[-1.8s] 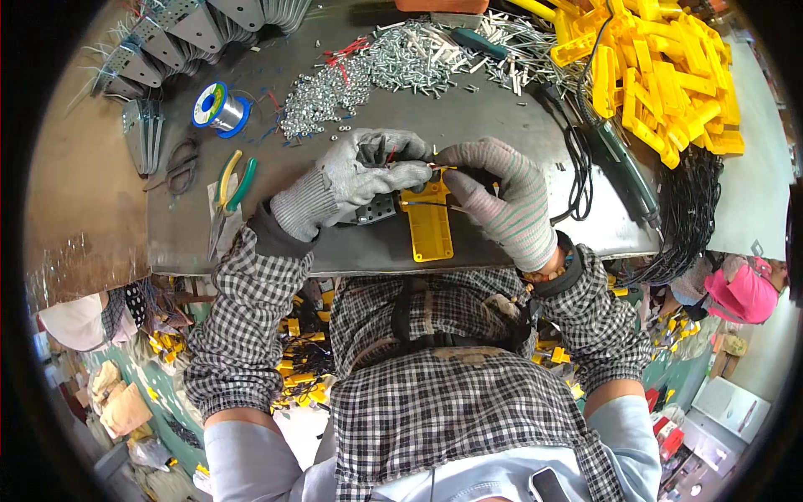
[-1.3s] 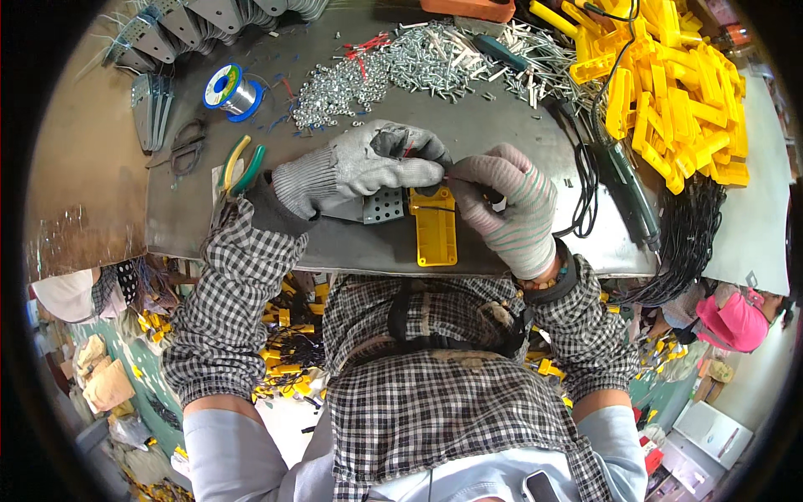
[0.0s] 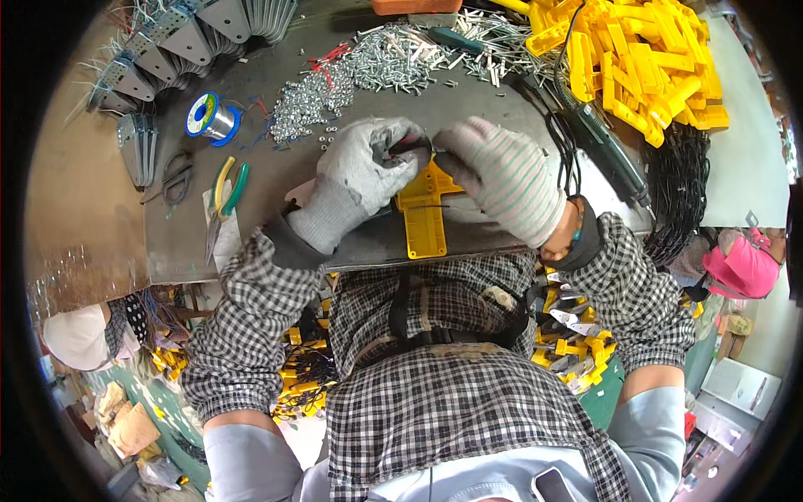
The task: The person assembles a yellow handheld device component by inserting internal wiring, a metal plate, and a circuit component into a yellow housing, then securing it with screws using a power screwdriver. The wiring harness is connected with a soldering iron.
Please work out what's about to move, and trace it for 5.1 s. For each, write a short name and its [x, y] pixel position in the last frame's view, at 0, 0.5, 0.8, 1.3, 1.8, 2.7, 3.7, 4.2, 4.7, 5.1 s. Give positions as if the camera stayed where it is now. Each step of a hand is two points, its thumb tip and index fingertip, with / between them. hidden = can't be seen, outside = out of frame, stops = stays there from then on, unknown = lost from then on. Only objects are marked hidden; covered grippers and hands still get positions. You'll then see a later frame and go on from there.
yellow housing half with metal plate: [422, 198] [422, 202] [421, 197] [399, 196] [396, 197] [403, 211] [399, 199] [401, 207] stops
left hand: [422, 157]/[419, 148] [425, 163]/[425, 156] [420, 154]/[419, 151] [396, 137]/[390, 133] [383, 136]/[384, 123] [399, 187]/[409, 166] [373, 181]/[381, 167] [387, 179]/[393, 169] [403, 185]/[402, 177] [401, 187]/[405, 174]
right hand: [449, 158]/[445, 144] [448, 152]/[444, 160] [445, 170]/[455, 158] [430, 182]/[426, 168] [419, 190]/[417, 172] [447, 203]/[442, 186] [450, 207]/[439, 189] [448, 205]/[442, 189] [445, 191]/[440, 166] [435, 184]/[425, 165]

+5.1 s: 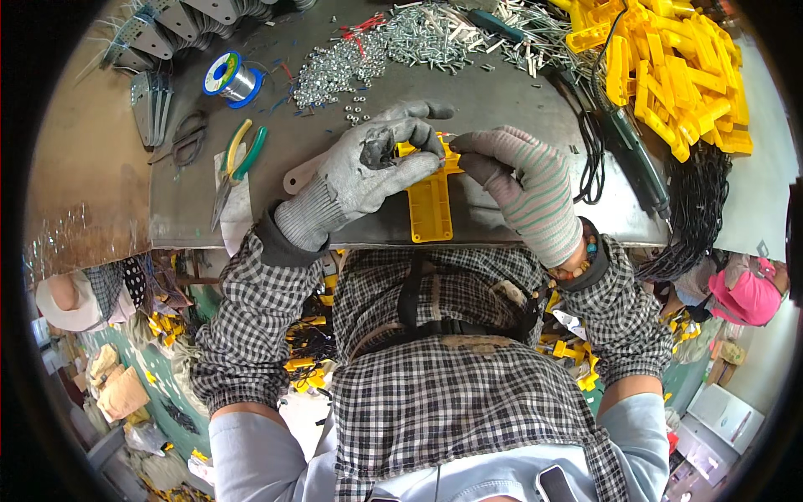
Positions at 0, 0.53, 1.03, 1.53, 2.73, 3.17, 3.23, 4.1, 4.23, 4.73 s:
yellow housing half with metal plate: [428, 186] [427, 190] [438, 212] [425, 188] [436, 214] [431, 205] [436, 209] [440, 213] [432, 196] [414, 179]
black power cord: [592, 171] [584, 170] [598, 169] [599, 177] [590, 170] [600, 176] [606, 168] [608, 145] [612, 154] [580, 214]
left hand: [433, 166]/[438, 153] [428, 174]/[448, 144] [434, 156]/[433, 152] [435, 159]/[439, 136] [426, 161]/[443, 141] [435, 156]/[440, 148] [431, 150]/[441, 141] [445, 157]/[455, 143] [440, 148]/[450, 130] [411, 45]/[417, 33]
right hand: [468, 166]/[460, 146] [447, 184]/[444, 161] [463, 157]/[461, 162] [471, 162]/[466, 141] [459, 165]/[455, 166] [464, 155]/[473, 148] [466, 161]/[464, 163] [469, 167]/[470, 169] [474, 168]/[480, 158] [522, 39]/[531, 35]

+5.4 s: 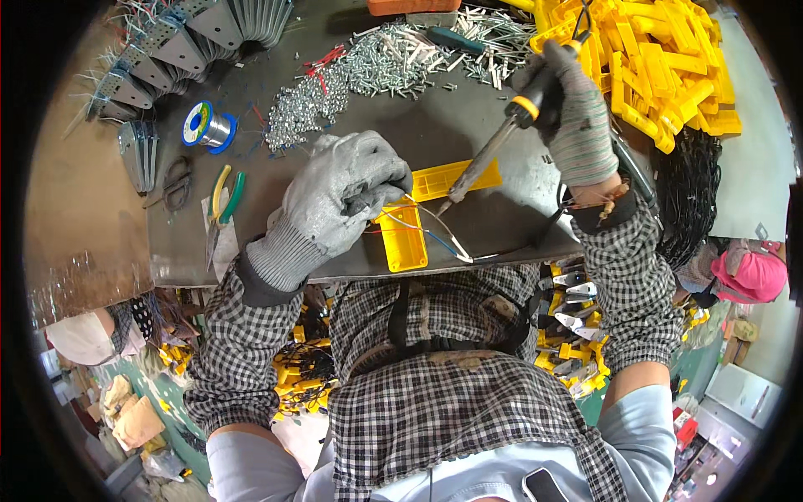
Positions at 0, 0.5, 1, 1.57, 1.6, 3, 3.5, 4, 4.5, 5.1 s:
yellow housing half with metal plate: [399, 218] [399, 215] [402, 215] [401, 194] [402, 197] [389, 195] [382, 189] [399, 215] [419, 213] [414, 228]
black power cord: [552, 220] [552, 220] [552, 220] [552, 220] [552, 220] hidden hidden [579, 190] [587, 192] [572, 175]
black and yellow soldering iron: [519, 114] [490, 118] [486, 122] [487, 122] [490, 124] [488, 131] outside hidden hidden hidden
blue spool of solder wire: [210, 129] [210, 129] [210, 129] [210, 129] [210, 129] [227, 126] [202, 113] stops
left hand: [392, 198]/[395, 183] [395, 194]/[398, 182] [395, 197]/[398, 183] [392, 246]/[389, 236] [390, 243]/[388, 232] [225, 117]/[228, 91] [371, 251]/[344, 165] [443, 230]/[440, 186] [396, 224]/[405, 196] [394, 211]/[398, 198]
right hand: [554, 44]/[531, 60] [525, 53]/[506, 71] [522, 56]/[502, 74] [513, 60]/[501, 76] [518, 60]/[506, 75] [520, 59]/[500, 89] outside [502, 245]/[499, 229] [478, 213]/[475, 196] [476, 234]/[466, 212]

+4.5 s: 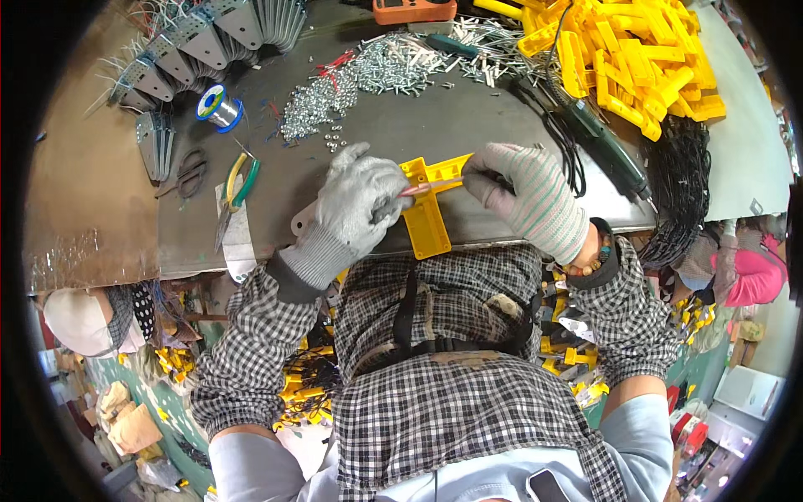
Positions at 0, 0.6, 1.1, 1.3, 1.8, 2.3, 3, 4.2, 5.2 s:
yellow housing half with metal plate: [419, 195] [416, 207] [426, 208] [414, 216] [416, 220] [423, 223] [412, 197] [430, 218] [380, 194]
black power cord: [571, 161] [557, 151] [559, 155] [559, 155] [559, 155] [559, 155] [561, 141] [559, 160] [558, 166]
teal-handled screwdriver: [454, 46] [454, 46] [467, 16] [503, 69] [440, 152] [443, 97] [445, 56] stops
left hand: [398, 206]/[406, 180] [396, 191]/[399, 178] [400, 184]/[401, 177] [402, 184]/[406, 161] [407, 195]/[409, 166] [463, 131]/[468, 100] [403, 201]/[409, 183] [415, 216]/[441, 168] [368, 249]/[379, 212]
right hand: [472, 186]/[469, 171] [471, 207]/[461, 184] [446, 15]/[447, 9] [519, 23]/[466, 62] [470, 93]/[428, 148] [403, 135]/[388, 144] [536, 202]/[534, 183] [445, 187]/[455, 169] [420, 214]/[400, 201]

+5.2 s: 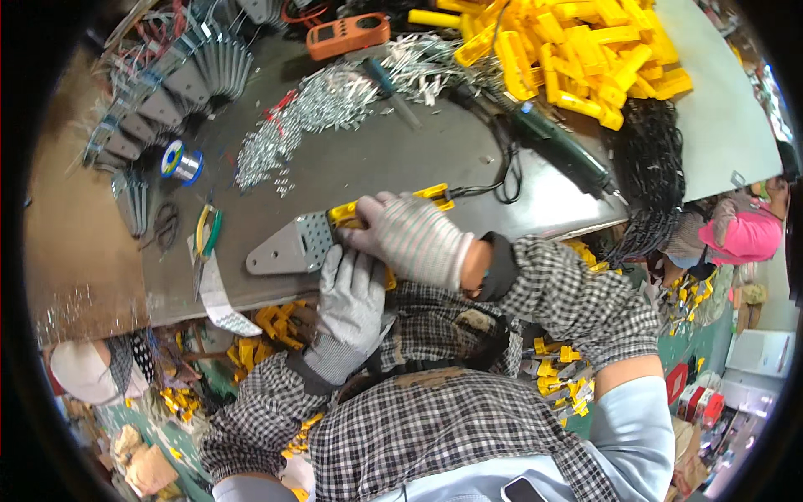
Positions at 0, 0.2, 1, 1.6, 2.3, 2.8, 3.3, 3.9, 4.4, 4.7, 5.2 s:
yellow housing half with metal plate: [341, 226] [345, 223] [354, 231] [361, 223] [295, 241] [283, 247] [318, 237] stops
yellow housing cover: hidden hidden [560, 24] [492, 156] [381, 225] [373, 222] [365, 222] stops
left hand: [328, 282]/[338, 245] [355, 289]/[359, 254] [399, 308]/[373, 259] [397, 302]/[379, 252] [396, 293]/[395, 232] [396, 300]/[388, 227] [389, 105]/[391, 99] [348, 211]/[348, 196] [347, 287]/[343, 276] [361, 294]/[359, 281] [378, 295]/[365, 266]
right hand: [373, 245]/[354, 234] [381, 247]/[358, 237] [532, 22]/[554, 16] [449, 184]/[438, 142] [392, 172]/[382, 156] [492, 157]/[489, 152] [467, 160]/[469, 144] [442, 103]/[441, 102] [450, 127]/[437, 116] [404, 279]/[401, 277] [370, 197]/[366, 183]

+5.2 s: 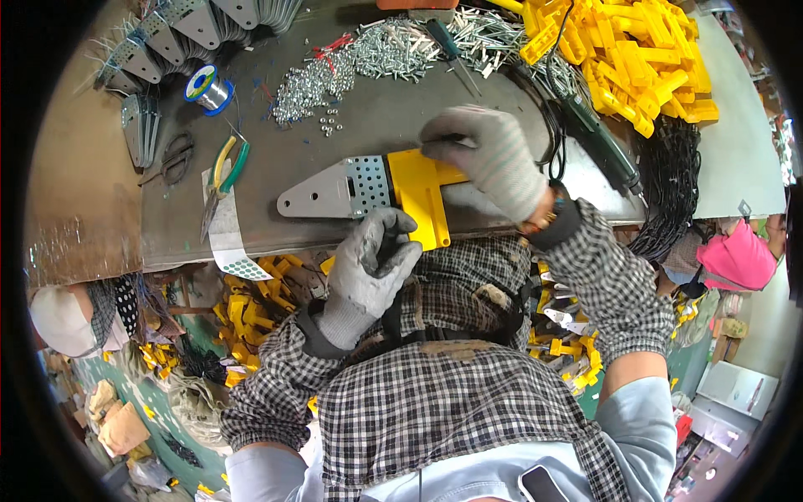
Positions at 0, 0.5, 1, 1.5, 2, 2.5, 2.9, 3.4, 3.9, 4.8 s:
yellow housing cover: [418, 179] [418, 179] [418, 179] [418, 179] [418, 179] [418, 179] [418, 179] [418, 179] [418, 179] [456, 170]
dark green power screwdriver: [602, 146] [602, 146] [602, 146] [602, 146] [602, 146] [602, 146] [602, 146] [602, 146] [602, 146] [615, 54]
left hand: [419, 255]/[409, 223] [420, 250]/[433, 213] [403, 84]/[401, 83] [476, 98]/[474, 97] [488, 148]/[480, 143] [418, 48]/[399, 36] [404, 48]/[401, 44] [439, 133]/[457, 115] [396, 149]/[415, 136] [475, 187]/[455, 160]
right hand: [433, 149]/[430, 135] [416, 151]/[411, 140] [461, 69]/[468, 67] [499, 155]/[506, 156] [482, 162]/[503, 162] [512, 43]/[508, 43] [478, 40]/[475, 38] [468, 179]/[467, 161] [580, 148]/[602, 127] [552, 66]/[538, 44]

